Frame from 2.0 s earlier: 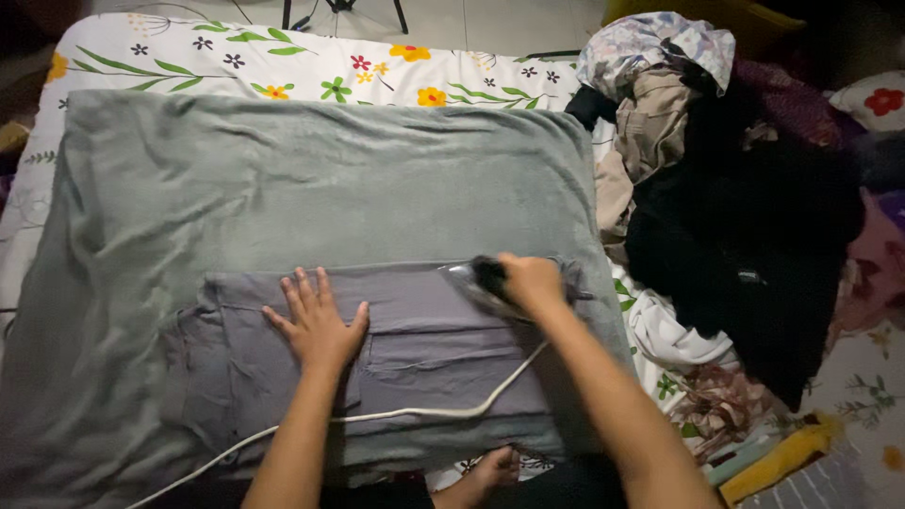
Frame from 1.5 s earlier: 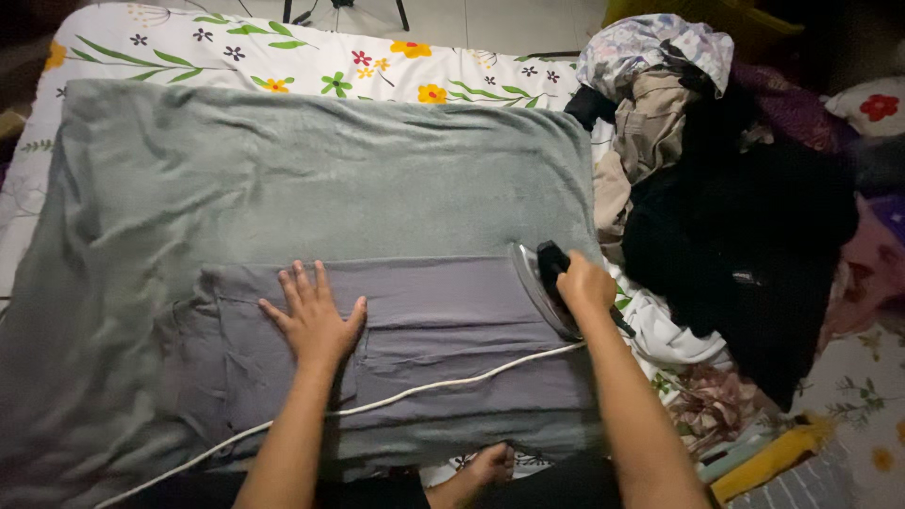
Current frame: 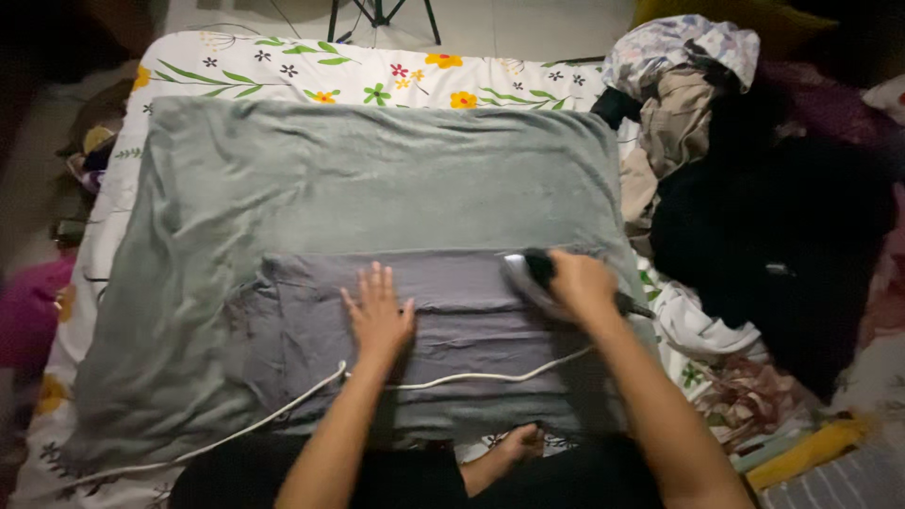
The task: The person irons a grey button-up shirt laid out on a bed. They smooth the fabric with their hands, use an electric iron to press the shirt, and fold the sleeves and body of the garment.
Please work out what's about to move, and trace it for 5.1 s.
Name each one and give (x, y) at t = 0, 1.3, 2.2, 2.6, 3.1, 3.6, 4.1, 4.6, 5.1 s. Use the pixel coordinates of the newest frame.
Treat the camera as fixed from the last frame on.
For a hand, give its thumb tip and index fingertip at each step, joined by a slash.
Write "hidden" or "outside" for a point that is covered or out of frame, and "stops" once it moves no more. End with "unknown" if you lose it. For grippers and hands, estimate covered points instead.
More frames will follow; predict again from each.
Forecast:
grey button-up shirt: (421, 328) (421, 328) (422, 350) (413, 363) stops
black electric iron with white cord: (552, 286) (592, 281) (306, 294) (316, 338) (297, 303) (290, 351) (162, 313) (196, 290) (174, 327)
left hand: (408, 299)/(383, 265) (354, 304)/(312, 257) (230, 324)/(226, 327) (246, 364)/(227, 366) (390, 393)/(342, 326) (337, 293)/(348, 300) outside (79, 488)/(86, 490) (187, 443)/(121, 426)
right hand: (561, 275)/(551, 259) (607, 266)/(613, 257) (295, 285)/(301, 276) (311, 336)/(314, 320) (302, 303)/(335, 274) (368, 312)/(400, 327) (182, 291)/(192, 302) (206, 269)/(215, 266) (413, 340)/(406, 321)

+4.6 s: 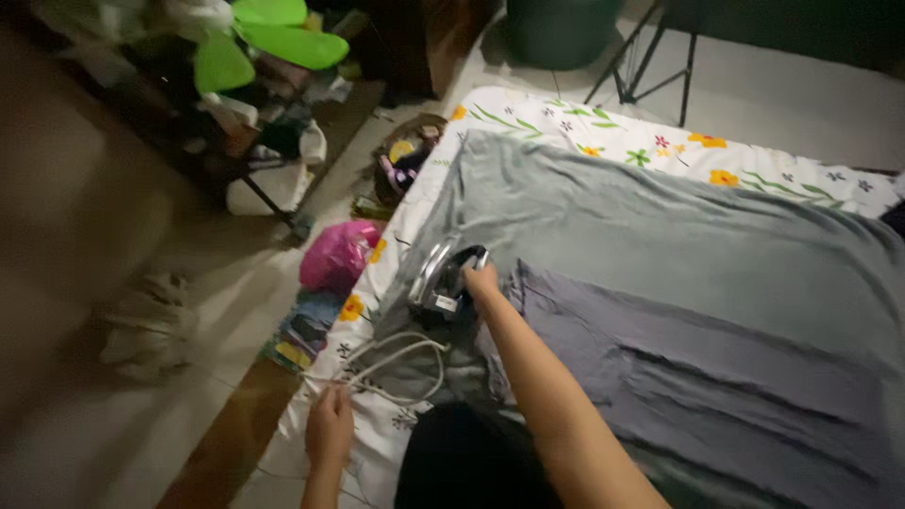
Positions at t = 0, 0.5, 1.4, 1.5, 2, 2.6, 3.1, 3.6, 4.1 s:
grey button-up shirt: (679, 389) (679, 389) (647, 386) (650, 386) (604, 368) (540, 345) (543, 341) (683, 395) (696, 397)
black electric iron with white cord: (447, 280) (457, 298) stops
left hand: (345, 393)/(341, 397) (469, 389)/(438, 354) outside outside (578, 383)/(592, 378) (515, 394)/(491, 398) (612, 414)/(607, 421) outside (732, 508)/outside
right hand: (463, 266)/(467, 266) (652, 389)/(642, 369) (809, 389)/(836, 382) (815, 386)/(819, 382) (647, 282)/(643, 277) (615, 293)/(621, 286) (637, 304)/(645, 309) (826, 425)/(817, 435) (822, 427)/(813, 437)

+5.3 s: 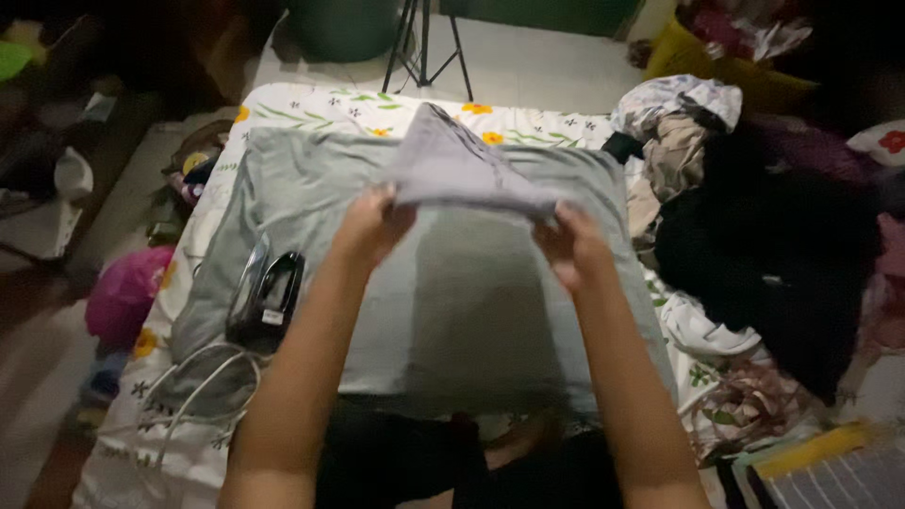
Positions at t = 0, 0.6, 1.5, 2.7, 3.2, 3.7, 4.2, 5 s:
grey button-up shirt: (464, 173) (459, 313) (437, 302) stops
left hand: (389, 185)/(406, 191) (392, 377)/(386, 370) (461, 361)/(447, 316) (441, 251)/(436, 239) (455, 294)/(443, 256) (441, 284)/(437, 236) (431, 340)/(394, 291) (458, 416)/(472, 378)
right hand: (564, 210)/(559, 206) (515, 377)/(513, 376) (444, 253)/(450, 251) (452, 256)/(457, 251) (437, 262)/(439, 238) (444, 254)/(443, 231) (379, 273)/(369, 250) (450, 265)/(449, 235)

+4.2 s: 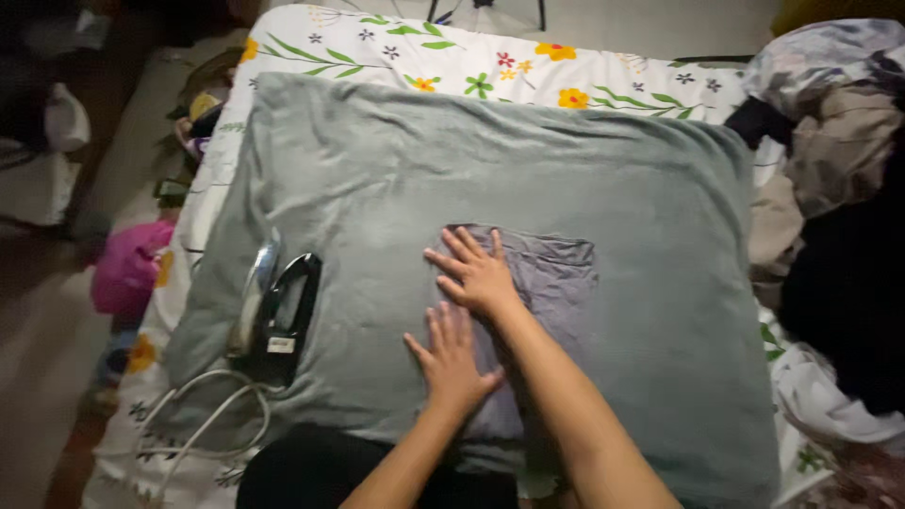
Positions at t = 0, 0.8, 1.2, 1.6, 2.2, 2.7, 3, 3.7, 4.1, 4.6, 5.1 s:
black electric iron with white cord: (276, 314) (276, 314) (276, 314) (276, 314) (293, 298) (267, 303) (379, 379) (561, 365) (556, 388) (557, 334) (560, 386)
left hand: (500, 370)/(457, 305) (525, 458)/(547, 421) (523, 451)/(544, 412) (329, 359)/(320, 347) (244, 408)/(247, 401) (226, 428)/(228, 418) (384, 495)/(386, 477) (520, 424)/(512, 366) (518, 406)/(510, 360) stops
right hand: (440, 282)/(428, 251) (531, 282)/(533, 242) (535, 346)/(542, 311) (468, 327)/(474, 295) (320, 275)/(333, 278) (298, 279)/(299, 271) (436, 320)/(440, 303) (561, 319)/(587, 313) (554, 343)/(581, 333) (565, 289)/(579, 285) (563, 344)/(585, 340)

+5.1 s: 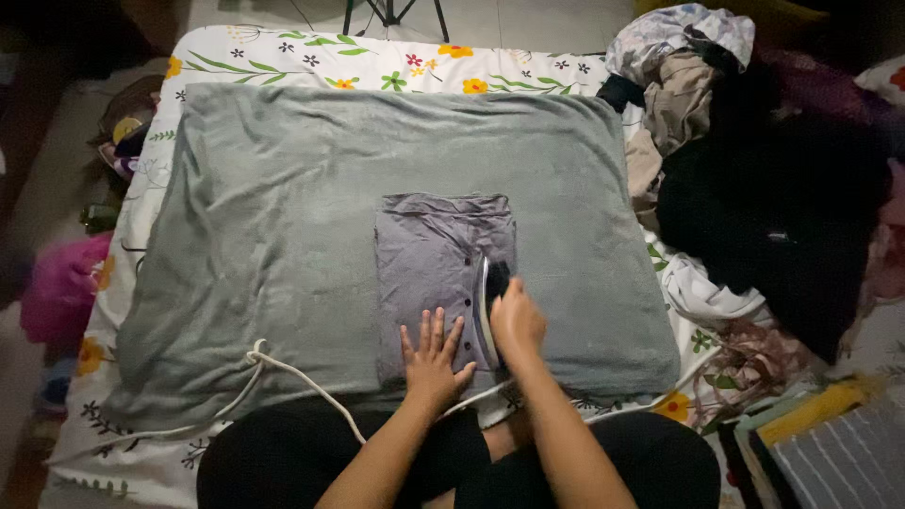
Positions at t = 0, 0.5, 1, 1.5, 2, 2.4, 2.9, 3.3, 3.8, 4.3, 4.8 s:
black electric iron with white cord: (496, 311) (499, 305) (502, 279) (508, 328) (504, 258) (507, 304) (501, 255) (506, 276) (500, 262) (508, 230) (508, 306)
left hand: (473, 366)/(458, 317) (475, 366)/(459, 318) (475, 363)/(463, 315) (481, 365)/(463, 313) (481, 370)/(462, 307) stops
right hand: (499, 297)/(516, 291) (506, 287)/(518, 277) (510, 259)/(523, 256) (508, 308)/(528, 301) (510, 236)/(529, 227) (510, 289)/(529, 281) (516, 237)/(527, 231) (512, 260)/(528, 256) (512, 244)/(530, 233) (518, 208)/(527, 207) (517, 296)/(536, 282)

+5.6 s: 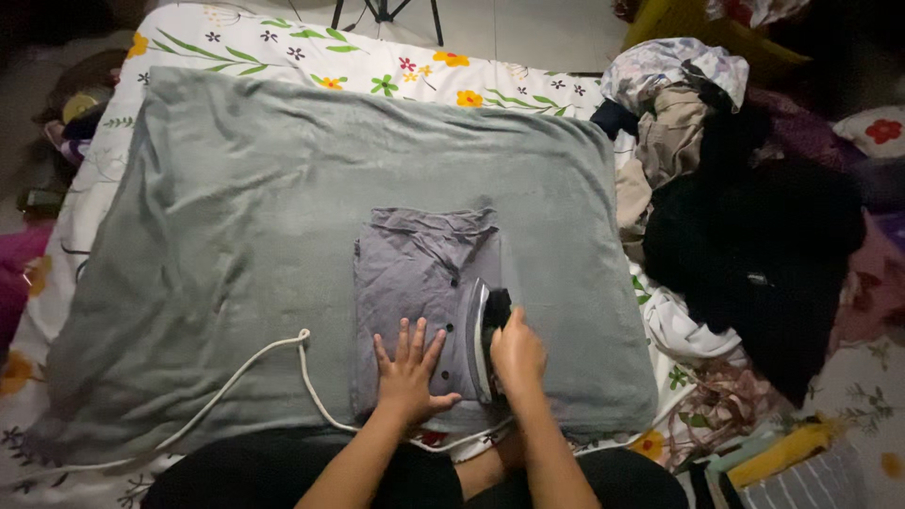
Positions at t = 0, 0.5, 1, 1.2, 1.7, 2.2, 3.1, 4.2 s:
black electric iron with white cord: (493, 341) (494, 258) (490, 342) (490, 269) (485, 344) (474, 254) (484, 275) (496, 348)
right hand: (500, 323)/(518, 316) (510, 231)/(519, 228) (498, 331)/(518, 315) (499, 251)/(515, 248) (490, 331)/(508, 309) (477, 235)/(495, 224) (493, 260)/(512, 248) (503, 331)/(522, 317)

